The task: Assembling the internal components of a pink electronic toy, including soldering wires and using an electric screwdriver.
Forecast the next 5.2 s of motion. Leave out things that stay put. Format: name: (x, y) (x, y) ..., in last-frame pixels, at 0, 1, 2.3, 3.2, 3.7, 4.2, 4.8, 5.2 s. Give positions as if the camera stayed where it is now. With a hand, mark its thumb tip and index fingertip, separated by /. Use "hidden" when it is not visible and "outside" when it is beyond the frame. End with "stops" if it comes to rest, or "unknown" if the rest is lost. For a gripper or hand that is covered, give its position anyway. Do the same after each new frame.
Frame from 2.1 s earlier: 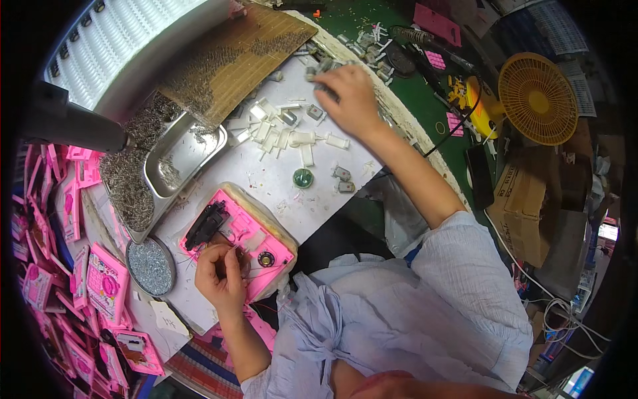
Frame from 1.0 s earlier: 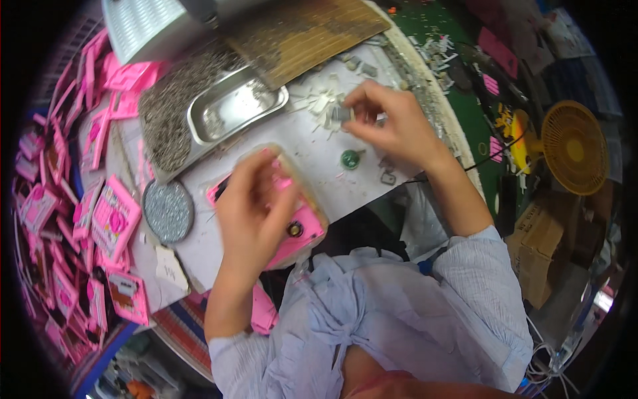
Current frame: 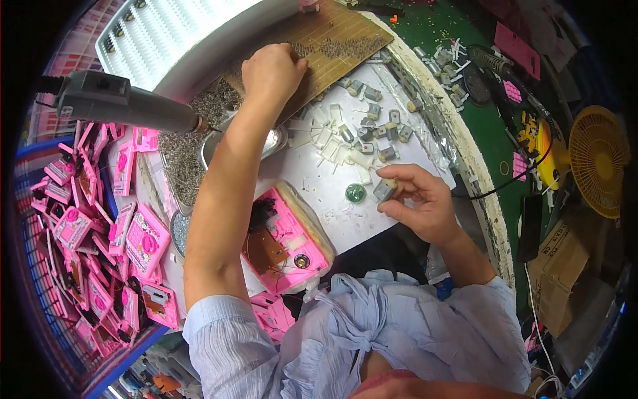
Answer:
small grey metal motor: (385, 190) (400, 189) (326, 250) (315, 267) (312, 261) (318, 217) (301, 211) hidden
left hand: (302, 62)/(290, 61) (297, 49)/(286, 46) (314, 266)/(300, 253) (301, 275)/(289, 271) (289, 270)/(277, 264) (294, 257)/(290, 248) (260, 245)/(245, 235) (270, 255)/(264, 251)
right hand: (381, 208)/(376, 172) (394, 210)/(392, 173) (323, 270)/(305, 242) (320, 275)/(296, 269) (324, 268)/(302, 264) (324, 228)/(308, 216) (304, 215)/(294, 207) (280, 235)/(258, 235)

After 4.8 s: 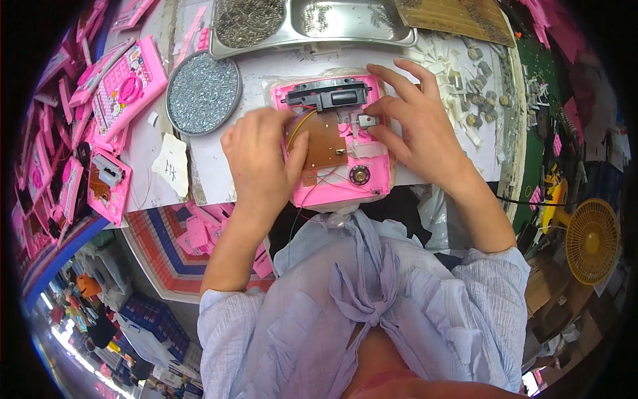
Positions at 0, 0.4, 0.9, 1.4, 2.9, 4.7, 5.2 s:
brown cardboard sheet with small springs: (457, 18) (457, 18) (457, 18) (457, 18) (457, 18) outside (485, 2)
left hand: (301, 136)/(294, 114) (307, 155)/(305, 145) (299, 145)/(294, 136) (276, 139)/(270, 124) (316, 130)/(317, 129) (298, 115)/(295, 115) (314, 129)/(315, 126)
right hand: (381, 126)/(376, 112) (344, 134)/(324, 119) (318, 133)/(308, 119) (330, 120)/(321, 109) (483, 158)/(481, 153) (457, 4)/outside (491, 27)/(499, 19)

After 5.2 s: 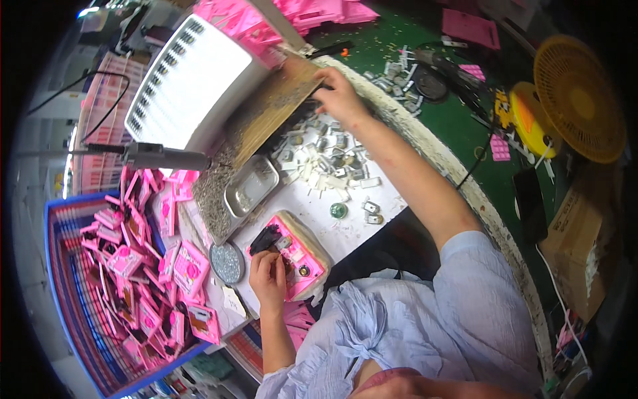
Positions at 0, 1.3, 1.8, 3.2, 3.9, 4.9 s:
brown cardboard sheet with small springs: (274, 105) (246, 120) (247, 122) (262, 107) stops
right hand: (313, 93)/(313, 75) (309, 75)/(304, 64) (292, 77)/(282, 64) (381, 130)/(369, 119) (405, 201)/(393, 211) (404, 190)/(394, 198)

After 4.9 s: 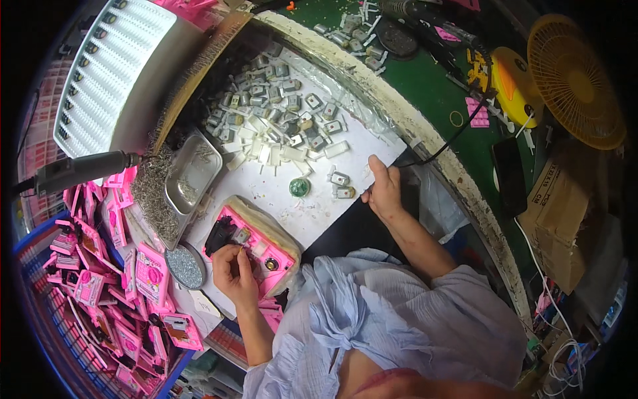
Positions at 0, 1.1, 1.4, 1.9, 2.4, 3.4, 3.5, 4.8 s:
black soldering iron: (441, 20) hidden hidden (456, 18) (401, 151) (302, 223) stops
left hand: (240, 251)/(239, 251) (242, 246)/(240, 245) (237, 246)/(234, 247) (239, 248)/(236, 249) (247, 240)/(240, 240) (254, 236)/(246, 235) stops
right hand: (373, 154)/(360, 164) (245, 180)/(250, 173) (123, 166)/(114, 132) (447, 7)/(451, 3) (390, 152)/(387, 135) (296, 231)/(287, 217) stops

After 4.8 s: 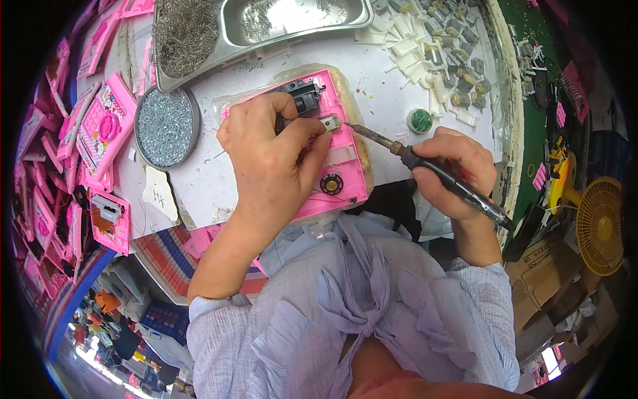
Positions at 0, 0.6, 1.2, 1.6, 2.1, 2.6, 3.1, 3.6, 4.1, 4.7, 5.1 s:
black soldering iron: (435, 172) (436, 165) (423, 167) (428, 173) (443, 168) (416, 132) (306, 98) (297, 92) (299, 101) (392, 173) (379, 174)
left hand: (320, 139)/(313, 128) (321, 134)/(315, 126) (322, 130)/(315, 126) (323, 129)/(316, 125) (294, 148)/(264, 105) (268, 132)/(264, 125) (279, 131)/(277, 128) (270, 130)/(281, 127) (274, 131)/(274, 131) (284, 133)/(278, 131) (278, 129)/(275, 126)
right hand: (409, 170)/(418, 146) (409, 162)/(419, 138) (397, 164)/(404, 143) (401, 166)/(410, 147) (419, 161)/(432, 139) (383, 138)/(390, 96) (284, 125)/(259, 64) (282, 123)/(254, 66) (290, 129)/(264, 78) (373, 178)/(371, 152) (362, 173)/(355, 155)

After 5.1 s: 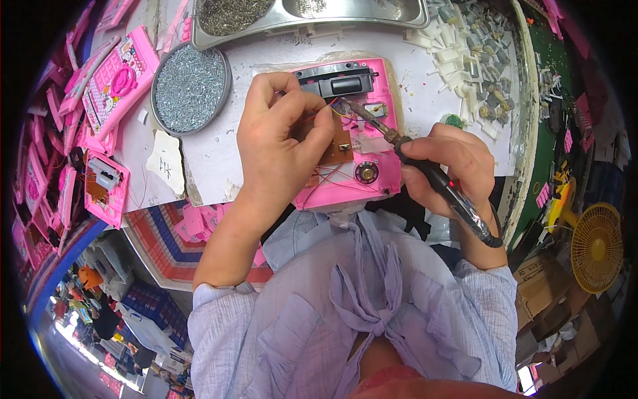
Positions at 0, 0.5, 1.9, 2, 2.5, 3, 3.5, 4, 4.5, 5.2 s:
black soldering iron: (424, 167) (417, 166) (424, 158) (424, 159) (438, 173) (452, 176) (474, 166) (465, 156) (452, 188) (452, 186)
left hand: (319, 108)/(318, 104) (324, 110)/(319, 107) (324, 107)/(317, 107) (324, 107)/(317, 107) (323, 107)/(317, 105) (322, 108)/(316, 101) (361, 143)/(362, 134) (354, 161)/(357, 151) (343, 167)/(354, 156) (343, 169)/(355, 156)
right hand: (403, 164)/(407, 144) (397, 163)/(402, 144) (399, 153)/(401, 133) (398, 155)/(402, 133) (414, 169)/(422, 148) (428, 171)/(440, 152) (450, 170)/(468, 142) (438, 163)/(452, 132) (433, 190)/(430, 176) (432, 187)/(429, 173)

